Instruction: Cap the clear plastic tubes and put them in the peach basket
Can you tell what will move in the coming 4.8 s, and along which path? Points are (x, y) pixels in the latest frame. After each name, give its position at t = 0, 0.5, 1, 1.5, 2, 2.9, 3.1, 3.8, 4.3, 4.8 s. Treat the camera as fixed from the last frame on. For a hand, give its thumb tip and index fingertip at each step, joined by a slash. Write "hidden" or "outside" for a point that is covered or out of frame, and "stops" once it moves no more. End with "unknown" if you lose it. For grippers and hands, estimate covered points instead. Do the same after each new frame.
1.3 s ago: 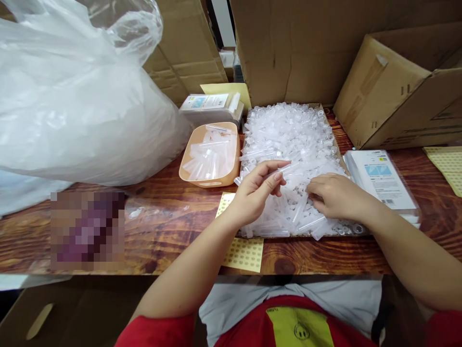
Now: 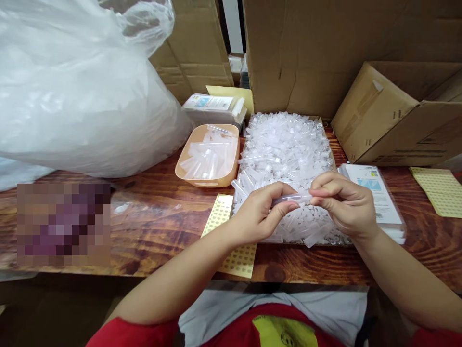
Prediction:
clear plastic tube: (295, 199) (285, 184) (275, 182) (280, 187) (286, 193) (287, 206) (288, 203) (294, 205) hidden hidden
clear plastic cap: hidden hidden hidden (312, 186) (310, 192) (308, 210) (309, 207) (307, 205) hidden hidden
left hand: (296, 203)/(296, 204) (287, 190)/(283, 184) (281, 185)/(269, 180) (287, 191)/(275, 188) (294, 195)/(279, 193) (299, 210)/(281, 207) (299, 206)/(282, 206) (303, 217)/(285, 216) (218, 147)/(215, 145) (280, 198)/(286, 195)
right hand: (307, 200)/(312, 197) (310, 192)/(308, 194) (308, 195)/(306, 198) (313, 191)/(313, 188) (308, 194)/(310, 198) (308, 216)/(309, 215) (303, 212)/(304, 206) (305, 198)/(311, 217) (316, 199)/(314, 205) (315, 204)/(307, 209)

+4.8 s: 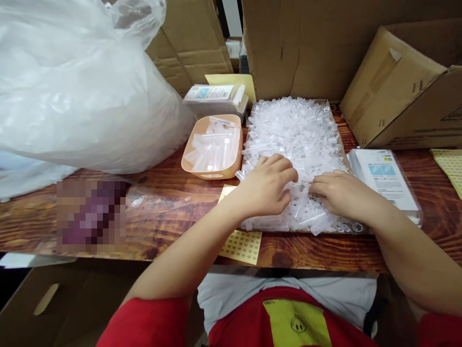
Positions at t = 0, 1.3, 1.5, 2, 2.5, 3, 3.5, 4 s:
clear plastic tube: hidden (302, 175) (298, 173) (296, 176) (282, 160) (268, 156) (274, 159) (278, 160)
small clear plastic plug: hidden (321, 170) (317, 170) (309, 173) hidden hidden hidden hidden
left hand: (284, 187)/(290, 183) (313, 183)/(306, 173) (313, 182)/(301, 174) (310, 183)/(296, 179) (293, 165)/(279, 162) (275, 157)/(268, 155) (283, 161)/(274, 158) (290, 161)/(281, 159)
right hand: (322, 192)/(313, 198) (322, 166)/(324, 169) (320, 171)/(321, 169) (311, 174)/(315, 176) (310, 150)/(305, 149) (312, 149)/(311, 156) (314, 151)/(310, 156) (313, 151)/(326, 147)

